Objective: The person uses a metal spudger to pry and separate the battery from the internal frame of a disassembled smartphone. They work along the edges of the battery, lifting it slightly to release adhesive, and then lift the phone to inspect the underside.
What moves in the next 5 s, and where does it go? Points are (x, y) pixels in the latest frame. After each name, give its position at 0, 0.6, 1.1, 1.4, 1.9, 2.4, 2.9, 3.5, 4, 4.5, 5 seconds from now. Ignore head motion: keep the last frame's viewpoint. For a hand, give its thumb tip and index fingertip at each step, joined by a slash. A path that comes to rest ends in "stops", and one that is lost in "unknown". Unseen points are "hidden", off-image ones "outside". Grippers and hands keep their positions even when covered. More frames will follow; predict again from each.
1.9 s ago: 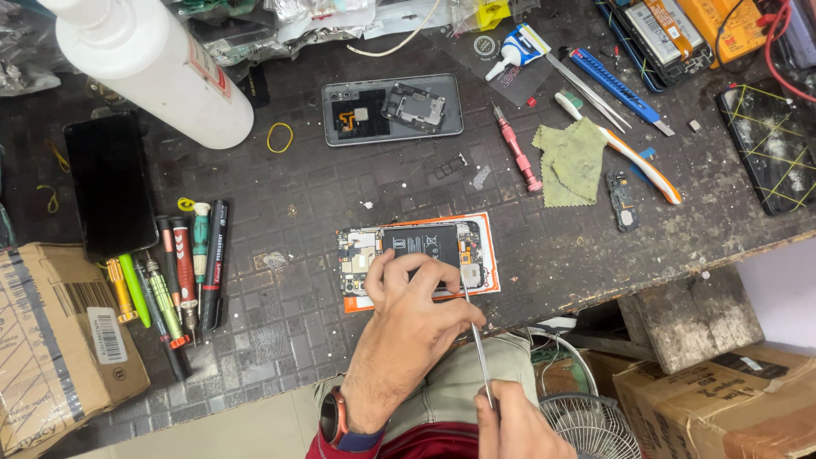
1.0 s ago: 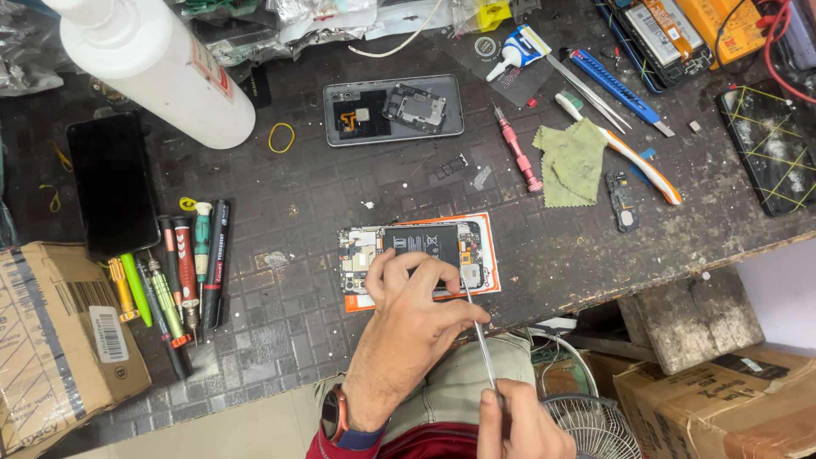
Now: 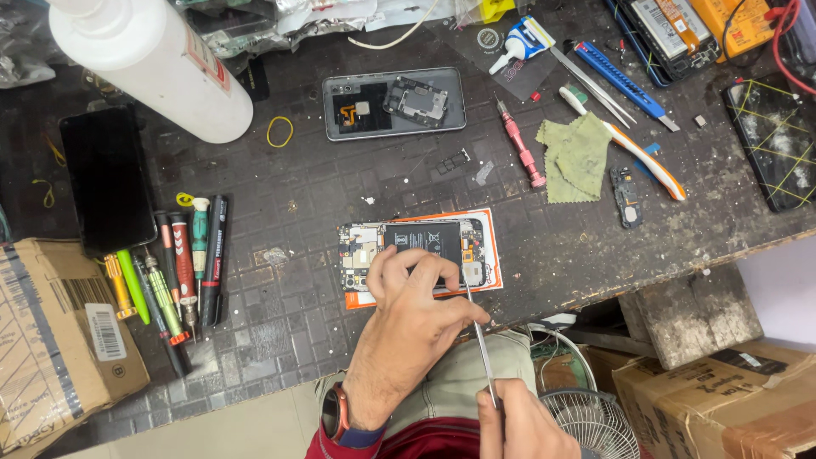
metal spudger: (482, 347) (490, 343) (492, 327) (482, 333) (492, 334) (489, 328) (488, 318) (492, 327) (488, 343) (494, 344) (500, 324)
left hand: (471, 324)/(478, 323) (469, 319)/(485, 315) (468, 309)/(452, 256) (458, 311)/(452, 273) (459, 313)/(449, 279) (460, 314)/(451, 282) (461, 312)/(452, 282) (469, 318)/(460, 286) (471, 357)/(488, 341) (477, 358)/(488, 310) (451, 304)/(422, 225)
right hand: (489, 400)/(498, 391) (496, 385)/(492, 394) (521, 370)/(503, 399) (497, 368)/(481, 384) (494, 363)/(507, 341) (497, 358)/(493, 358) (501, 346)/(498, 345) (516, 338)/(509, 368) (498, 353)/(505, 385) (498, 364)/(502, 358) (525, 361)/(505, 340)

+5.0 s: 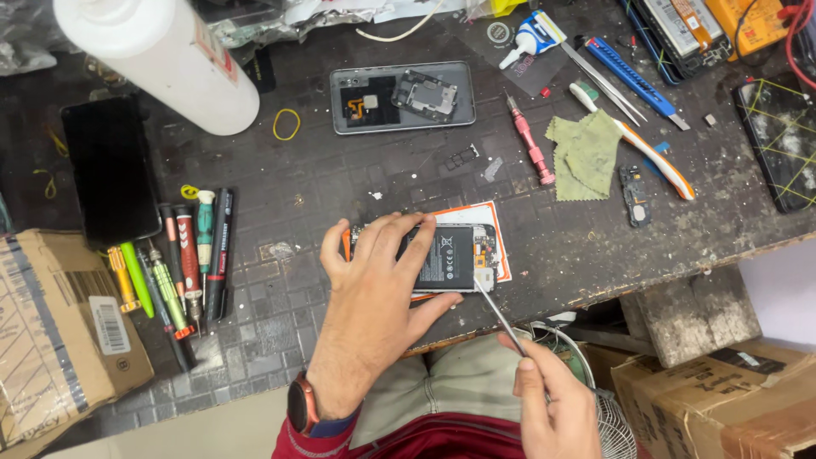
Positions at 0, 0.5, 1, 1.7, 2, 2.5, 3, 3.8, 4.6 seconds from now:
metal spudger: (502, 321) (512, 315) (504, 310) (495, 332) (493, 335) (491, 329) (490, 331) (491, 328) (497, 338)
opened smartphone with exposed battery: (425, 256) (427, 261) (431, 260) (432, 280) stops
flat white box with orange border: (501, 242) (500, 234) (496, 233) (501, 265) stops
left hand: (456, 301)/(428, 221) (463, 295)/(421, 224) (468, 290)/(424, 196) (472, 320)/(445, 238) stops
right hand: (527, 359)/(507, 337) (526, 345)/(530, 332) (518, 337)/(518, 333) (515, 357)/(512, 358) (512, 347)/(499, 374) (506, 351)/(491, 356) (501, 352)/(497, 354) (508, 347)/(504, 347) (497, 352)/(505, 340)

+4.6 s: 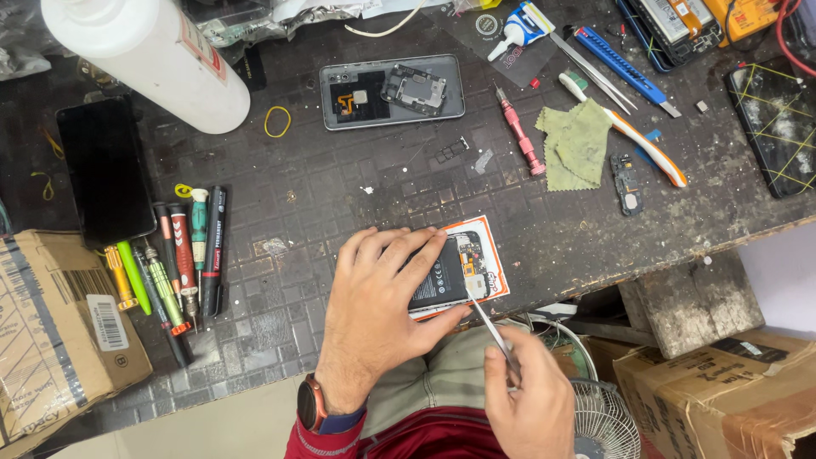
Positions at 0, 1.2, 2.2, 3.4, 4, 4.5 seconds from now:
right hand: (495, 345)/(502, 333) (495, 341)/(497, 344) (485, 342)/(491, 344) (478, 344)/(490, 341) (489, 335)/(491, 332) (499, 334)/(479, 364)

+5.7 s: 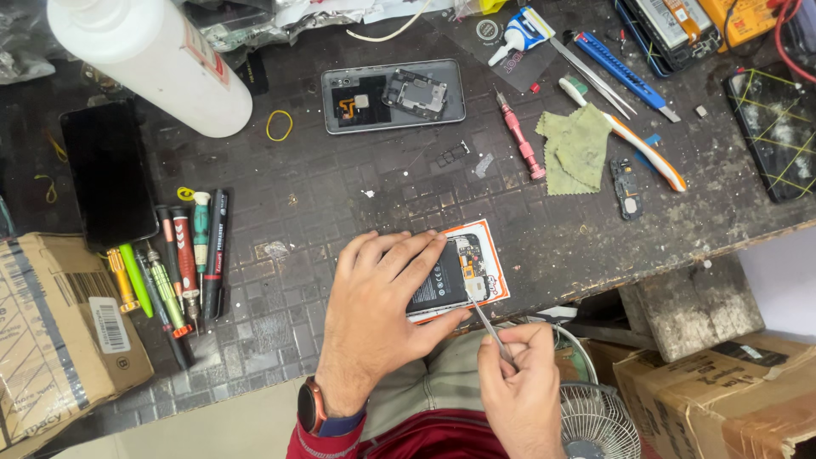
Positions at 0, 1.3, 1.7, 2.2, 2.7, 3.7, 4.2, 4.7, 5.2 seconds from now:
metal spudger: (492, 331) (484, 316) (483, 316) (483, 322) (483, 316) (485, 340) (490, 324) (481, 326) (489, 341)
left hand: (464, 315)/(439, 237) (464, 315)/(439, 235) (464, 314)/(439, 236) (465, 315)/(438, 238) (465, 316)/(439, 238) (466, 332)/(477, 319) (471, 320)/(466, 257) (471, 319)/(473, 286) (468, 321)/(480, 322)
right hand: (484, 339)/(501, 334) (486, 333)/(494, 330) (490, 334)/(497, 334) (483, 337)/(479, 344) (495, 333)/(491, 332) (495, 337)/(483, 359) (514, 357)/(511, 342) (496, 353)/(506, 369) (494, 346)/(487, 356)

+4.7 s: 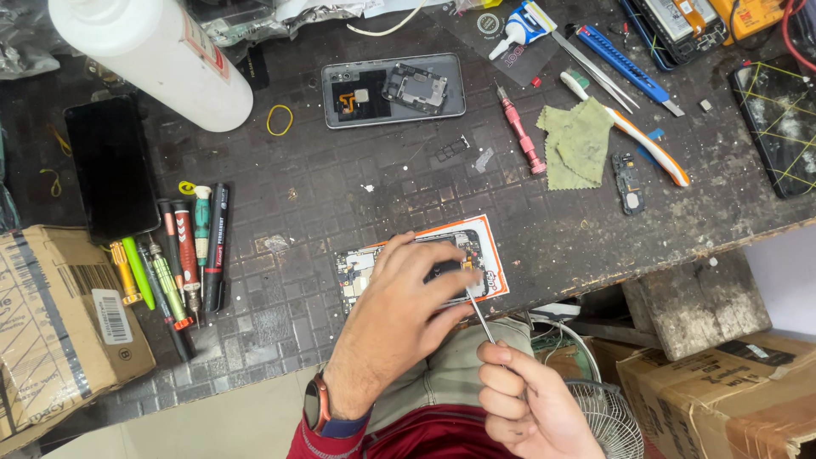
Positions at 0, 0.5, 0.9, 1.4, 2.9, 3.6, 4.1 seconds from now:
metal spudger: (483, 323) (491, 338) (490, 327) (491, 329) (490, 339) (486, 327) (487, 322)
left hand: (472, 315)/(474, 281) (469, 317)/(481, 317) (470, 325)/(493, 323) (470, 318)/(485, 321) stops
right hand: (498, 349)/(508, 366) (496, 343)/(489, 353) (507, 340)/(503, 365) (500, 351)/(499, 346) (493, 338)/(491, 360) (497, 332)/(489, 354) (499, 326)/(510, 357)

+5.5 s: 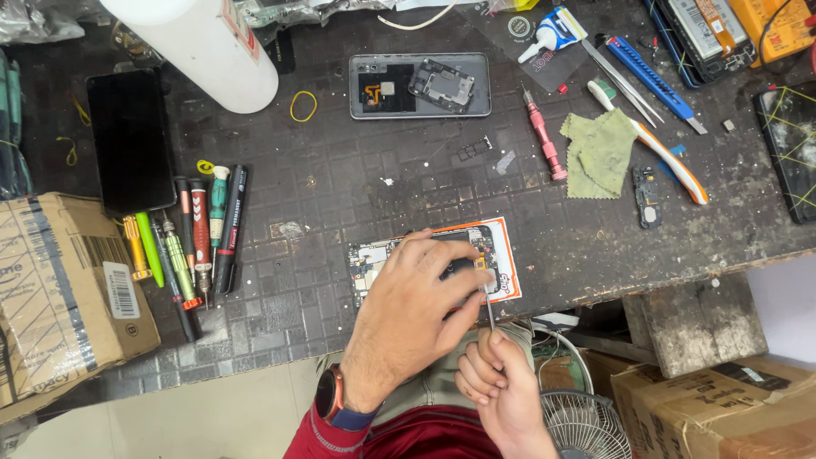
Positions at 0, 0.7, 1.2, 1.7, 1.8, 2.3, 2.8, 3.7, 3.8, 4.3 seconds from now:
metal spudger: (491, 315) (488, 311) (497, 316) (495, 312) (492, 305) (488, 310) (490, 310) (498, 309) (498, 310) (528, 300)
left hand: (479, 301)/(485, 278) (477, 296)/(471, 277) (474, 297)/(472, 275) (475, 298)/(473, 276) (476, 296)/(472, 271) (467, 295)/(471, 275) (462, 302)/(470, 273) (474, 291)/(471, 276) (475, 290)/(473, 279) (468, 300)/(470, 271)
right hand: (498, 330)/(501, 367) (488, 331)/(488, 345) (494, 327)/(516, 333) (506, 331)/(504, 338) (513, 317)/(501, 343) (494, 333)/(485, 343) (498, 338)/(499, 328) (517, 328)/(503, 354) (516, 330)/(503, 354) (540, 325)/(531, 348)

